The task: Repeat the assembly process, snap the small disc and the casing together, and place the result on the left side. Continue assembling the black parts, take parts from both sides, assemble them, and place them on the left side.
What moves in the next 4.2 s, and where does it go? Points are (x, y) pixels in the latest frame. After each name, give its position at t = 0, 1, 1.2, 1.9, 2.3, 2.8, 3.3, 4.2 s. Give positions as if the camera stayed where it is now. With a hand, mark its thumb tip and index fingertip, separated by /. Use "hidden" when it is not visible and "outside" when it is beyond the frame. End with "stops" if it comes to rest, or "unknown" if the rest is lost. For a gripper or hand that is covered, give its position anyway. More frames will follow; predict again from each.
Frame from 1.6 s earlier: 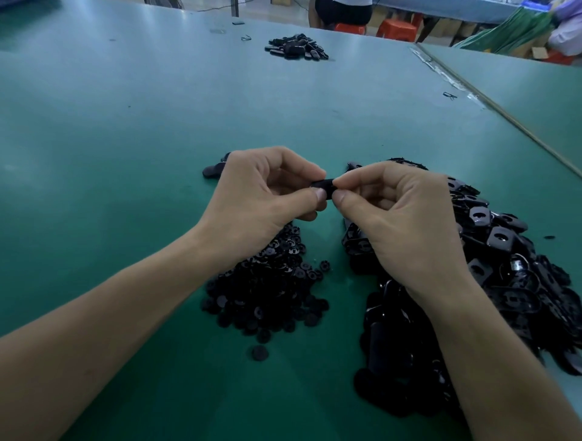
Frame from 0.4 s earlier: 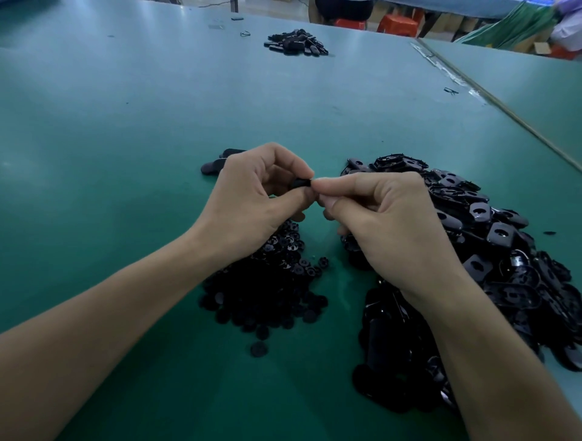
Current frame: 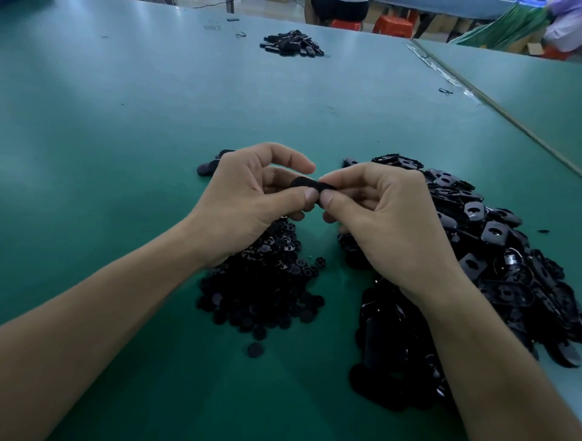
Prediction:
black oval plastic casing: (313, 185) (288, 169) (244, 156) (234, 166) hidden hidden hidden hidden
black oval plastic casing: (350, 164) (350, 164) (350, 164) (342, 160) (328, 133) (309, 176) (311, 183) (286, 160)
left hand: (313, 198)/(311, 174) (285, 169)/(283, 159) (242, 147)/(240, 139) (231, 153)/(229, 148) (277, 147)/(276, 146) (297, 170)/(301, 168) (313, 181)/(317, 168) (303, 171)/(302, 133)
right hand: (320, 193)/(317, 187) (351, 171)/(335, 159) (387, 143)/(364, 134) (355, 160)/(337, 146) (332, 135)/(315, 123) (310, 192)/(309, 167) (324, 181)/(315, 175) (317, 222)/(311, 219)

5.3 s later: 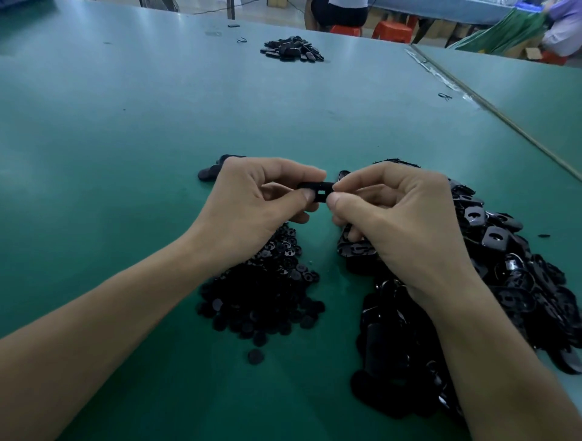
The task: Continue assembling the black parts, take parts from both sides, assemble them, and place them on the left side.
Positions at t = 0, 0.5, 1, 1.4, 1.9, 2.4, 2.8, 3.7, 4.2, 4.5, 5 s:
black oval plastic casing: (317, 191) (317, 191) (318, 194) (316, 199) (318, 194) (315, 194) (304, 192) (315, 199) (310, 200) (308, 202) (248, 167)
left hand: (309, 192)/(325, 177) (311, 196)/(316, 180) (314, 197)/(320, 184) (318, 205)/(325, 189) (317, 201)/(330, 180) (318, 203)/(325, 184) (312, 199)/(315, 184) (318, 206)/(319, 191) (316, 207)/(316, 192) (314, 209)/(312, 195) (249, 153)/(246, 148)
right hand: (332, 199)/(334, 195) (328, 191)/(332, 187) (326, 195)/(329, 194) (326, 203)/(325, 201) (326, 198)/(348, 194) (323, 198)/(345, 208) (321, 198)/(325, 197) (322, 206)/(320, 206) (317, 205)/(314, 203) (315, 205)/(312, 203) (384, 206)/(378, 187)

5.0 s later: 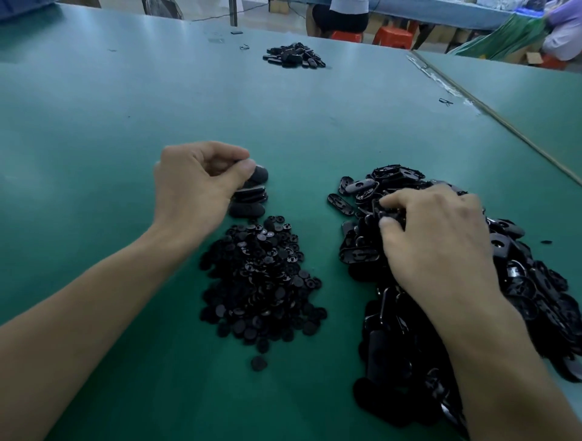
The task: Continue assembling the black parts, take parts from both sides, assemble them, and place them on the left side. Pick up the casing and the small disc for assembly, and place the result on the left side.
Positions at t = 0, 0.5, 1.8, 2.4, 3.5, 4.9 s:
black oval plastic casing: (252, 174) (230, 180) hidden hidden hidden hidden
black oval plastic casing: hidden (412, 216) (321, 199) (303, 185) (311, 200) (320, 200)
left hand: (252, 159)/(249, 154) (247, 171)/(231, 173) (312, 188)/(321, 178) (292, 181)/(302, 177) (299, 200)/(302, 190) (313, 207)/(322, 194)
right hand: (387, 212)/(380, 193) (417, 224)/(396, 202) (326, 205)/(333, 181) (321, 218)/(323, 209) (329, 210)/(317, 200) (327, 201)/(330, 200)

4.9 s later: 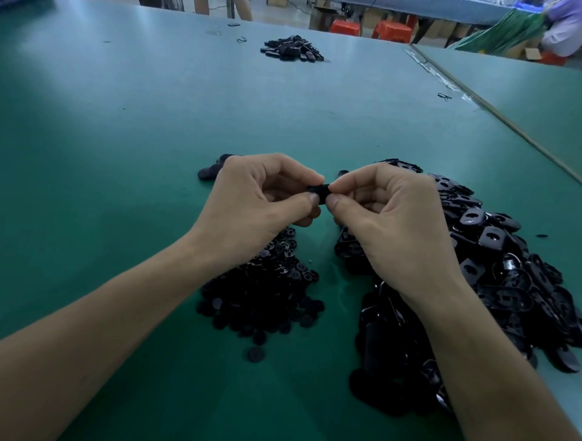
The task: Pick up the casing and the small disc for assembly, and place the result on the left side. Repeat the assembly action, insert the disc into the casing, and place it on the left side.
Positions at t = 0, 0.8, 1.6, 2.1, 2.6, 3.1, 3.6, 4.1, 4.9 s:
black oval plastic casing: (319, 193) (315, 190) (312, 190) (320, 192) (317, 195) (258, 170) (236, 173) hidden hidden
black oval plastic casing: hidden hidden hidden hidden hidden (340, 198) (334, 195) (312, 183) (309, 169)
left hand: (312, 200)/(321, 186) (315, 199)/(324, 181) (317, 193)/(321, 179) (316, 199)/(323, 184) (316, 201)/(320, 189) (257, 165)/(257, 152) (244, 162)/(239, 160) (299, 158)/(305, 168) (317, 177)/(310, 179)
right hand: (326, 194)/(330, 193) (324, 194)/(322, 195) (323, 194)/(323, 179) (324, 199)/(322, 192) (324, 202)/(321, 196) (375, 177)/(349, 170) (351, 193)/(348, 196) (323, 173)/(308, 181) (327, 184)/(317, 183)

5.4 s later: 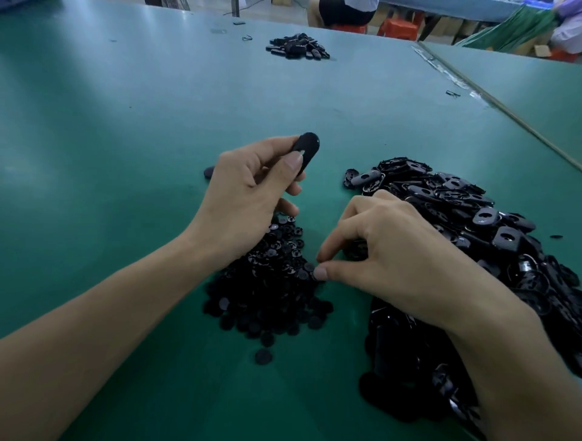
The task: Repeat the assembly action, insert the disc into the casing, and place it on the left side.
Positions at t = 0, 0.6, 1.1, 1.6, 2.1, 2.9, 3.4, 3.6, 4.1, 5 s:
black oval plastic casing: (303, 153) (312, 171) (333, 192) (335, 193) (338, 198) (327, 197) (323, 192) (326, 189) (330, 193) (321, 196)
small black disc: hidden (314, 253) (342, 191) hidden hidden hidden hidden hidden hidden hidden
left hand: (296, 156)/(312, 142) (304, 169)/(315, 153) (324, 189)/(328, 178) (326, 194)/(334, 179) (331, 198)/(339, 185) (335, 206)/(345, 191) (330, 197)/(332, 178) (327, 200)/(329, 175) (326, 205)/(331, 184) (318, 201)/(321, 185)
right hand: (306, 272)/(314, 266) (315, 246)/(310, 256) (342, 196)/(339, 203) (349, 187)/(342, 189) (342, 195)/(365, 189) (337, 193)/(373, 204) (336, 194)/(333, 177) (333, 197)/(330, 187) (334, 201)/(335, 196) (339, 198)/(327, 187)

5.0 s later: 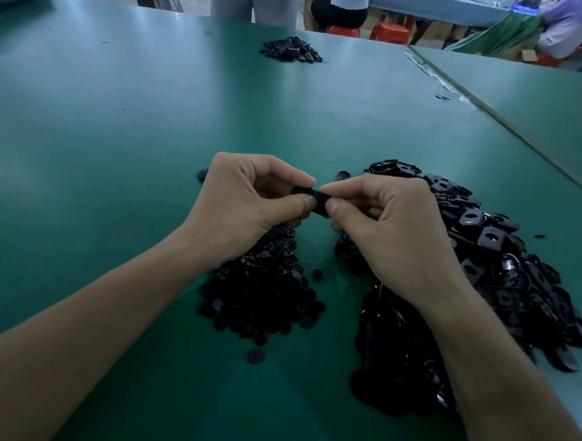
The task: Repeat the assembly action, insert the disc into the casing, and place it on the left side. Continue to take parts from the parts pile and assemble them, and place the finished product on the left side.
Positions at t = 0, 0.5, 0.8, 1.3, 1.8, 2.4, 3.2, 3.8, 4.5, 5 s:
black oval plastic casing: (312, 199) (233, 158) (233, 170) hidden hidden hidden hidden hidden hidden hidden
black oval plastic casing: hidden (350, 181) (341, 181) (327, 181) (305, 180) (306, 179) (301, 170) (314, 190) (319, 195) (319, 197)
small black disc: (317, 275) (317, 275) (317, 275) (317, 275) (317, 275) (317, 275) (309, 255) (339, 191) (331, 192) hidden
left hand: (309, 204)/(311, 189) (230, 141)/(227, 144) (235, 157)/(229, 162) (254, 159)/(249, 163) (315, 187)/(315, 176) (311, 179)/(305, 150) (299, 181)/(298, 165) (306, 190)/(317, 170) (317, 203)/(323, 181) (323, 209)/(329, 186)
right hand: (329, 201)/(317, 191) (361, 181)/(340, 171) (356, 190)/(330, 177) (344, 167)/(320, 164) (320, 175)/(315, 163) (314, 190)/(315, 183) (303, 252)/(304, 254) (332, 196)/(342, 183) (331, 195)/(331, 192) (329, 199)/(324, 197)

